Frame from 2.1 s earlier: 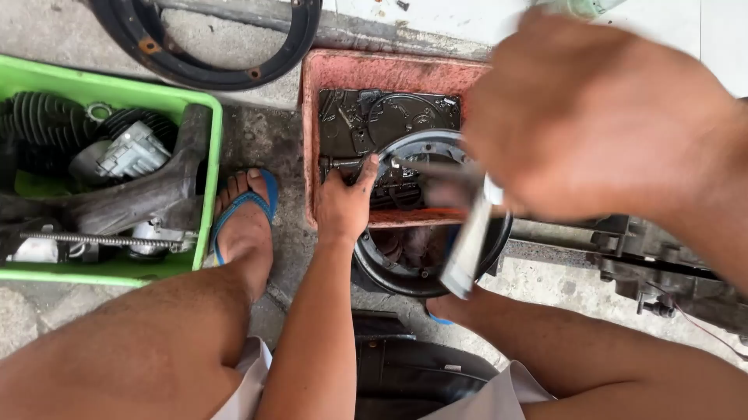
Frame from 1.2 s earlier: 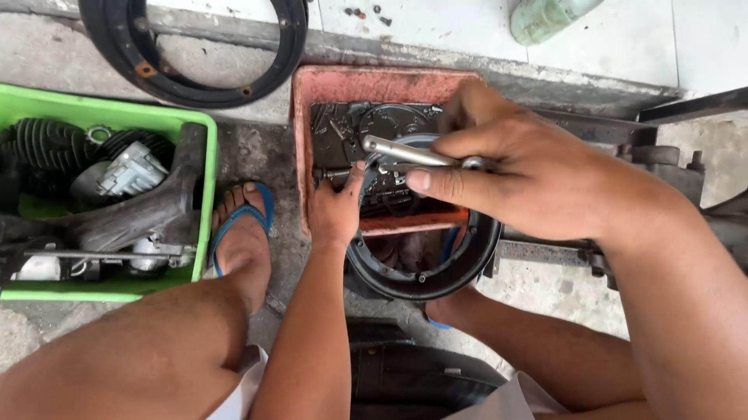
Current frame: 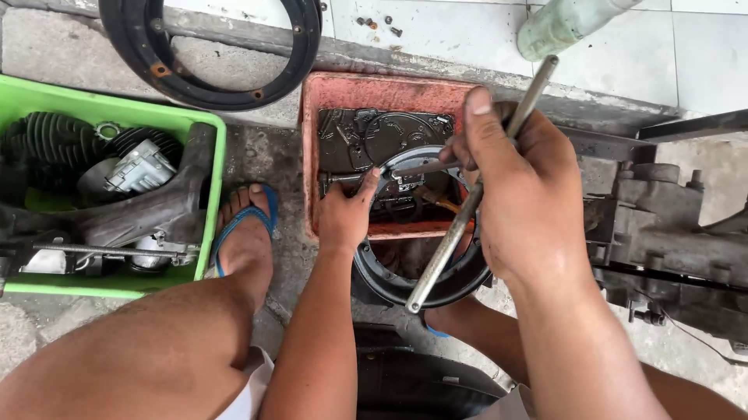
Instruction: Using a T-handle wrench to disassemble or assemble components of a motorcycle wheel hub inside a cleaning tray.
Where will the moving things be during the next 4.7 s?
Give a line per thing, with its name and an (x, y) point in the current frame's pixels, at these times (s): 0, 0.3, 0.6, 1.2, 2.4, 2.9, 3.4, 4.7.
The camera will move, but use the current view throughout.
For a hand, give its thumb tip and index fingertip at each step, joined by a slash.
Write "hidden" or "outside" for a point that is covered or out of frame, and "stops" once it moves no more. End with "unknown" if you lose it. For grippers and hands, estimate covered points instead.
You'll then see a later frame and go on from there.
steel T-handle socket wrench: (478, 190) (479, 186) (489, 160) (489, 182) (509, 181) (506, 190) (487, 183) (459, 204)
right hand: (477, 95)/(465, 145) (441, 139)/(460, 145) (446, 161)/(457, 141) (469, 115)/(477, 132) (518, 190)/(539, 178) (521, 195)/(520, 190) (527, 174)/(498, 176) (486, 217)/(455, 191)

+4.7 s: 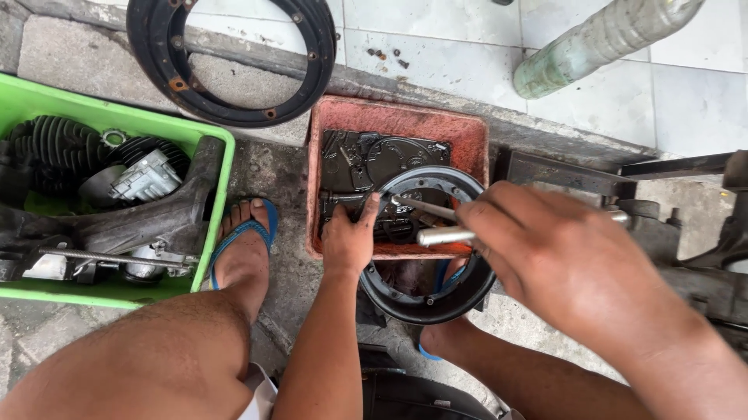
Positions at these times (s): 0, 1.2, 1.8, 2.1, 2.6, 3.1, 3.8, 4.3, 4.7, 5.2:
steel T-handle socket wrench: (467, 231) (467, 202) (511, 199) (496, 184) (494, 195) (511, 201) (509, 239) (520, 201) (474, 250) (515, 247)
left hand: (374, 194)/(354, 213) (379, 208)/(368, 220) (383, 203)/(371, 214) (381, 204)/(374, 226) (376, 205)/(367, 228) (383, 198)/(366, 220) (385, 199)/(362, 215) (391, 200)/(367, 219) (385, 200)/(372, 222) (390, 201)/(374, 222)
right hand: (492, 245)/(465, 219) (479, 217)/(484, 160) (487, 217)/(487, 193) (468, 189)/(480, 162) (465, 206)/(465, 181) (473, 216)/(463, 238) (496, 189)/(456, 225) (517, 145)/(564, 139) (442, 333)/(445, 211) (531, 243)/(500, 235)

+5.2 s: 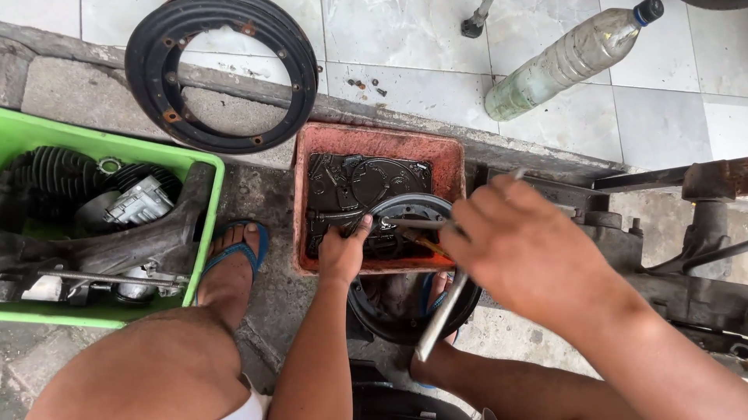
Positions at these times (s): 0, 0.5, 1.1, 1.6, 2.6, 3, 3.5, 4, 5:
steel T-handle socket wrench: (473, 251) (519, 235) (523, 266) (559, 208) (588, 218) (578, 232) (576, 216) (567, 231) (586, 228)
right hand: (488, 247)/(459, 241) (545, 255)/(527, 222) (554, 272)/(526, 251) (537, 211)/(560, 198) (573, 219)/(584, 170) (581, 256)/(580, 214) (563, 225)/(563, 210) (566, 251)/(578, 216) (567, 225)/(594, 176)

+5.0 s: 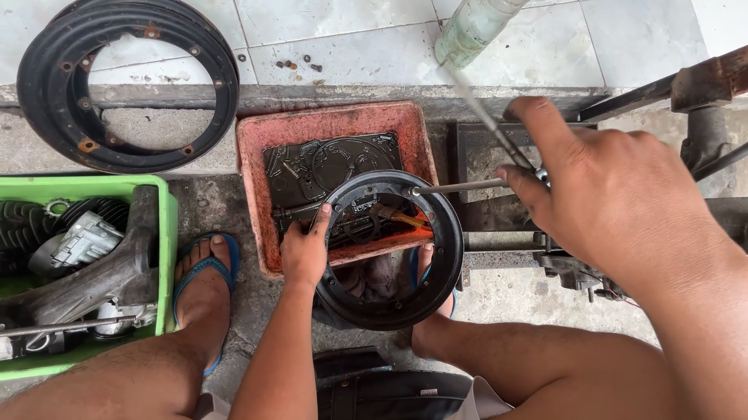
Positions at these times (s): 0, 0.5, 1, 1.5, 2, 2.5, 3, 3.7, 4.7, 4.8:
steel T-handle socket wrench: (532, 174) (530, 188) (518, 154) (530, 169) (515, 172) (517, 176) (524, 167) (521, 177) (473, 306) (451, 317)
right hand: (512, 174)/(529, 112) (560, 205)/(512, 148) (505, 172)/(550, 94) (534, 190)/(534, 147) (498, 161)/(492, 127) (516, 201)/(528, 152) (497, 156)/(541, 103) (512, 194)/(567, 182) (482, 321)/(446, 297) (466, 323)/(426, 294)

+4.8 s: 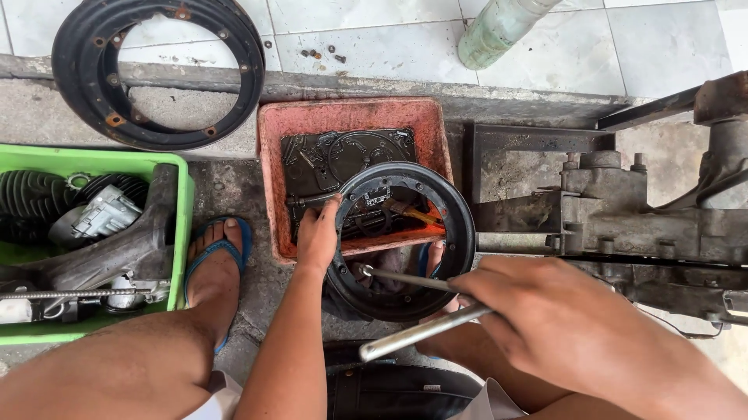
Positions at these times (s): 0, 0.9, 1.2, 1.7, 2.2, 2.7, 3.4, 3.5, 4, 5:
steel T-handle socket wrench: (470, 310) (387, 332) (393, 281) (392, 314) (400, 294) (385, 262) (416, 276) (421, 269) (398, 257) (364, 249)
right hand: (485, 317)/(446, 287) (405, 334)/(399, 331) (385, 328)/(373, 224) (423, 325)/(435, 320) (400, 329)/(357, 241) (412, 351)/(365, 277) outside/(384, 282) (478, 383)/(393, 279) (460, 339)/(378, 272) (366, 355)/(355, 254)

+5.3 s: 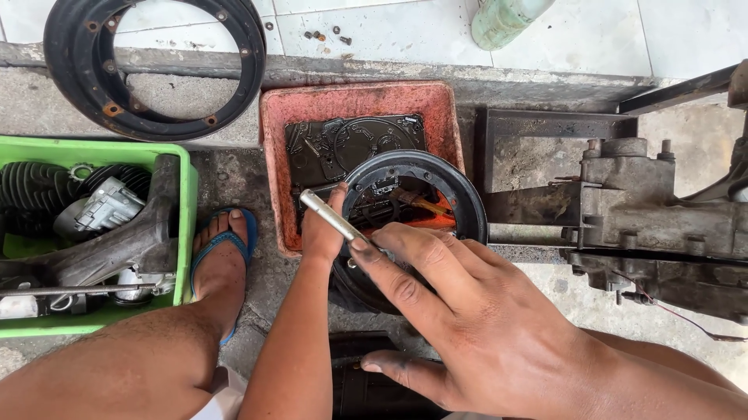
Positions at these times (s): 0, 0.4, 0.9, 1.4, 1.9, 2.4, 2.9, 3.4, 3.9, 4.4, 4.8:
steel T-handle socket wrench: (360, 240) (355, 255) (359, 259) (378, 258) (390, 310) (400, 322) (375, 308) (417, 292) (398, 311) (406, 304) (418, 332)
left hand: (343, 183)/(342, 220) (341, 183)/(334, 205) (330, 186)/(327, 193) (388, 302)/(395, 256) (389, 304)/(390, 296) (390, 310)/(394, 304) (398, 320)/(400, 307) (290, 260)/(273, 229) (324, 230)/(321, 239) (321, 228)/(320, 238) (314, 230)/(319, 238)
right hand: (365, 366)/(360, 244) (354, 364)/(353, 264) (414, 310)/(364, 270) (433, 312)/(389, 274) (433, 346)/(430, 314) (427, 332)/(423, 350) (429, 354)/(370, 318) (447, 349)/(437, 329) outside/(386, 330) outside/(374, 314) (416, 377)/(419, 324)

